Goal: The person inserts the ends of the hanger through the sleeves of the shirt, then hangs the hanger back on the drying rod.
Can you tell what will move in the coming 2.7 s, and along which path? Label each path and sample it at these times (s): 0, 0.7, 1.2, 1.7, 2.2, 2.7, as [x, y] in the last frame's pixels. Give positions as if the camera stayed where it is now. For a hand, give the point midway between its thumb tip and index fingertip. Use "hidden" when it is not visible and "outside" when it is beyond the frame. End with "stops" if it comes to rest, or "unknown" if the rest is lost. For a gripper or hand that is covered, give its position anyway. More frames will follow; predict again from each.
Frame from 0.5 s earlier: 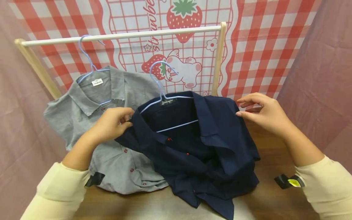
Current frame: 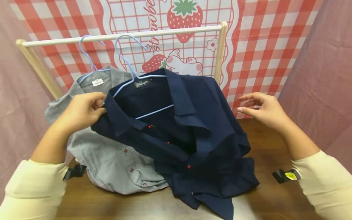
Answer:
navy blue shirt: [179, 137] [159, 129] [160, 127] [161, 129] [163, 130] hidden
light blue hanger: [136, 79] [101, 59] [107, 57] [117, 60] [129, 60] hidden
left hand: [109, 107] [73, 87] [79, 81] [88, 81] [98, 77] unknown
right hand: [241, 105] [223, 101] [218, 92] [216, 86] [216, 88] unknown

